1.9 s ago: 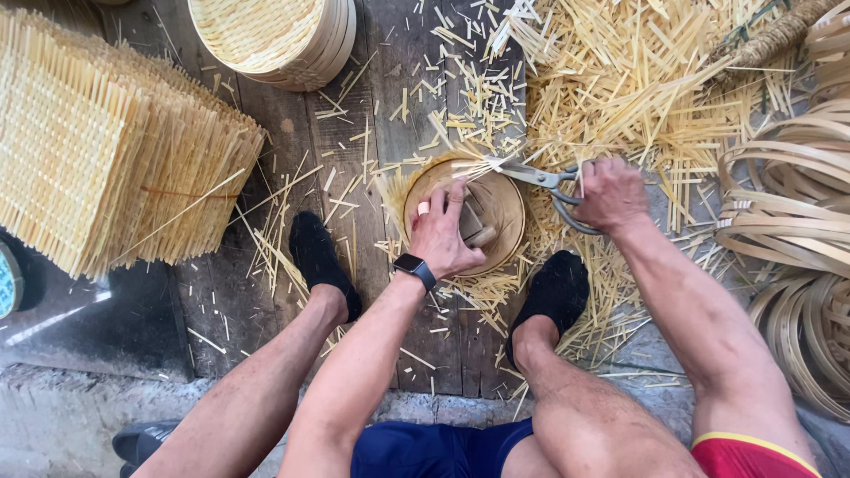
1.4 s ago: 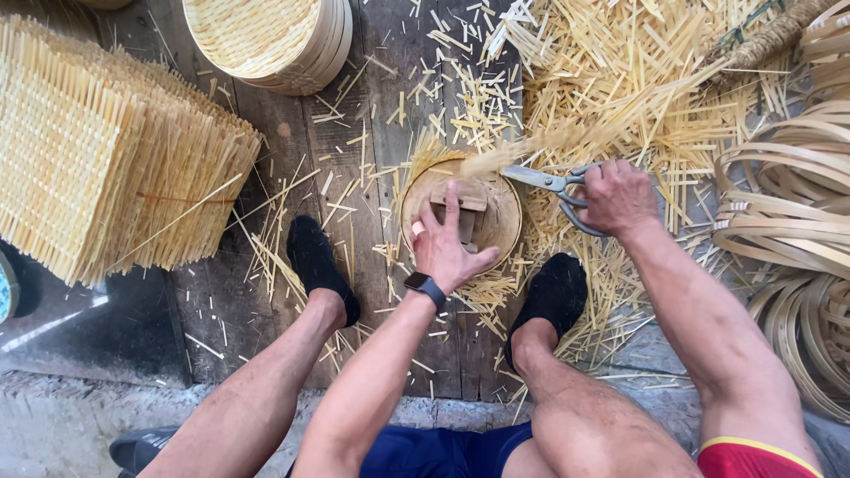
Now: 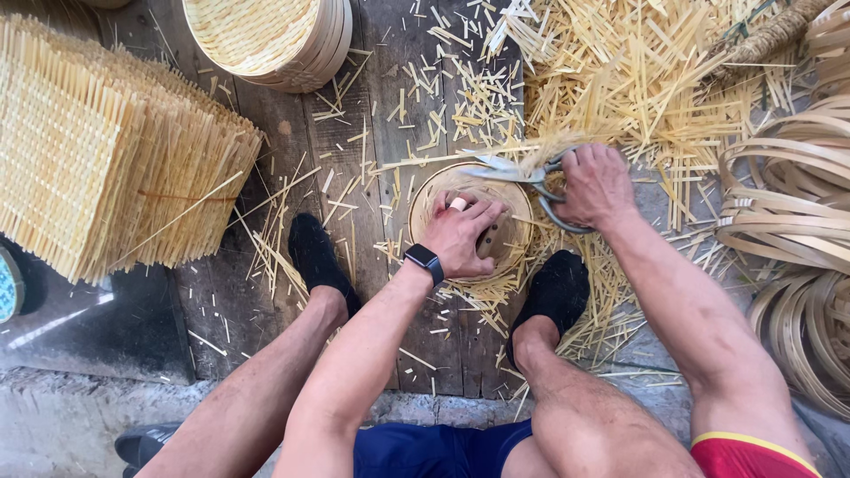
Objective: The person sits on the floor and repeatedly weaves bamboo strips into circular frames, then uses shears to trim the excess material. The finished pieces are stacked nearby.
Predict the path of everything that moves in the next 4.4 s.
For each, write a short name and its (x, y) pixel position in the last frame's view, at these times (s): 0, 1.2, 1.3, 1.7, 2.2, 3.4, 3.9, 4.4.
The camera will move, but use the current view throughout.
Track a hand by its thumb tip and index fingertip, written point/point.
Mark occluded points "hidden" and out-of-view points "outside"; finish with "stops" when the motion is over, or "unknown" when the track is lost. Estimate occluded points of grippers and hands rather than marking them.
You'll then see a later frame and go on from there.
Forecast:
metal shears: (534, 175) (635, 142) stops
round wooden mold with handle: (470, 223) (480, 229) (479, 227) (481, 229) (478, 218) (628, 204) (625, 198) (632, 194)
round woven bamboo tray: (470, 224) (479, 231) (478, 231) (481, 232) (478, 222) (445, 205) (454, 140) outside
left hand: (486, 264)/(503, 206) (442, 169)/(434, 167) (431, 197)/(425, 198) (427, 209)/(421, 207) (446, 252)/(449, 250) (399, 174)/(390, 183) (426, 214)/(443, 197) (267, 74)/(277, 51)
right hand: (559, 194)/(587, 172) (532, 235)/(536, 229) (534, 242)/(535, 237) (537, 237)/(536, 230) (524, 246)/(521, 248) (610, 223)/(662, 205) (609, 216)/(664, 197) (614, 217)/(673, 195)

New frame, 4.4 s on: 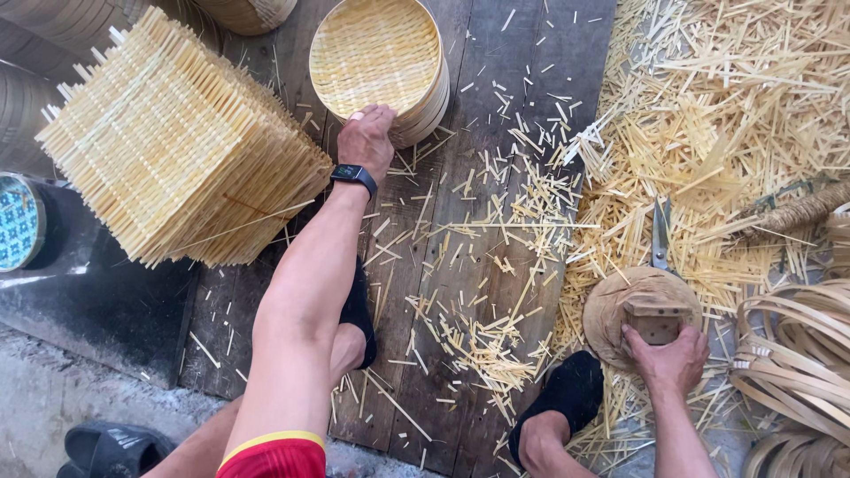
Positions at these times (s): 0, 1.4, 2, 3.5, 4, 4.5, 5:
round wooden mold with handle: (644, 317) (535, 279) (535, 279) hidden hidden hidden hidden
round woven bamboo tray: (376, 58) (390, 72) stops
square woven bamboo mat: (149, 133) (168, 156) (157, 157) (525, 282) (513, 272) (520, 275) (520, 275)
left hand: (378, 125)/(393, 112) (220, 222)/(180, 202) (187, 222)/(174, 221) (478, 340)/(512, 329) (454, 265)/(446, 255) (447, 245)/(424, 221) (449, 229)/(435, 205)
right hand: (627, 332)/(681, 328) (597, 325)/(583, 327) (597, 326)/(586, 325) (612, 316)/(594, 302) (565, 305)/(576, 293) outside outside

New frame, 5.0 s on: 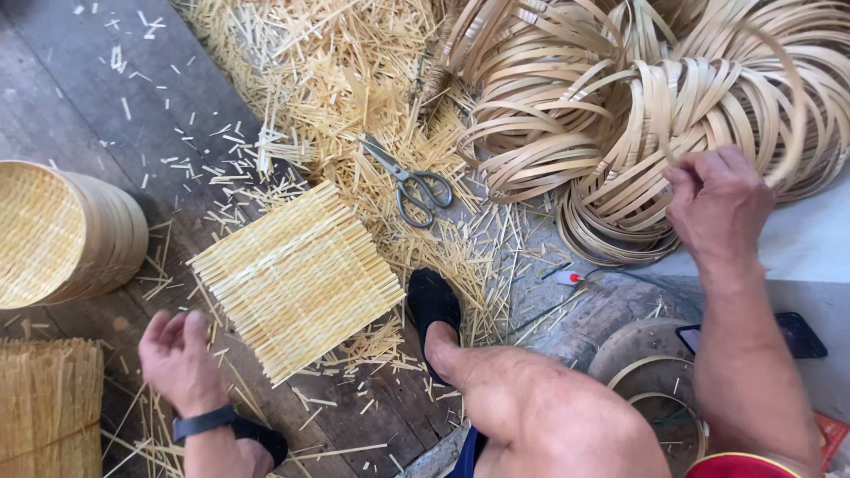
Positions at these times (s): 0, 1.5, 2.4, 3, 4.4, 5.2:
thin bamboo hoop: (730, 106) (287, 277) (283, 285) (309, 290) (319, 299) (320, 288)
left hand: (199, 313)/(170, 309) (179, 328)/(184, 319) (189, 316)/(208, 308) (258, 327)/(247, 324) (271, 296)/(249, 281) (278, 253)/(276, 245)
right hand: (671, 173)/(679, 174) (320, 197)/(328, 230) (328, 239)/(326, 231) (356, 256)/(353, 246) (342, 350)/(302, 292) (335, 342)/(291, 309)

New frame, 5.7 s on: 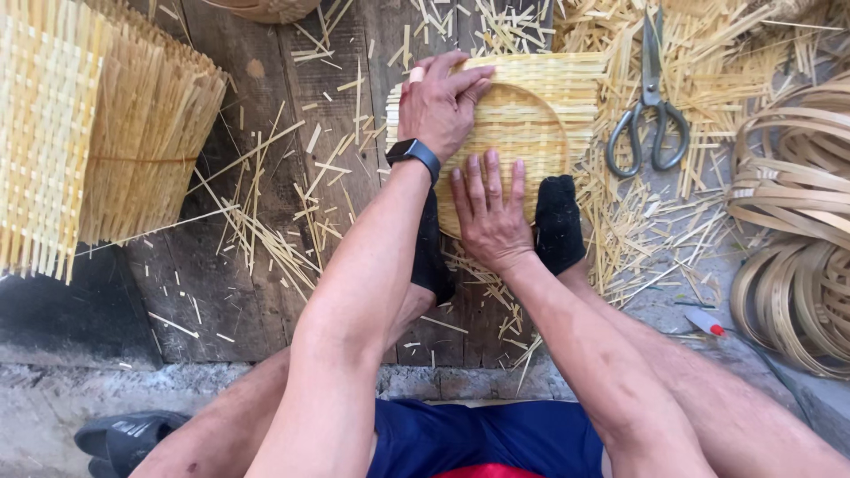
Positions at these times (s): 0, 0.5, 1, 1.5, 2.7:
metal shears: (651, 98) (651, 98) (651, 98) (651, 98) (628, 130)
square woven bamboo mat: (494, 143) (490, 164) (491, 162) (490, 166) (490, 154)
thin bamboo hoop: (497, 159) (488, 170) (486, 170) (484, 173) (473, 157)
left hand: (486, 83)/(488, 70) (484, 82)/(479, 90) (479, 86)/(474, 94) (464, 83)/(445, 123) (501, 173)/(447, 114)
right hand: (461, 203)/(456, 161) (520, 91)/(517, 84) (536, 94)/(540, 139) (539, 94)/(537, 135) (620, 187)/(630, 179)

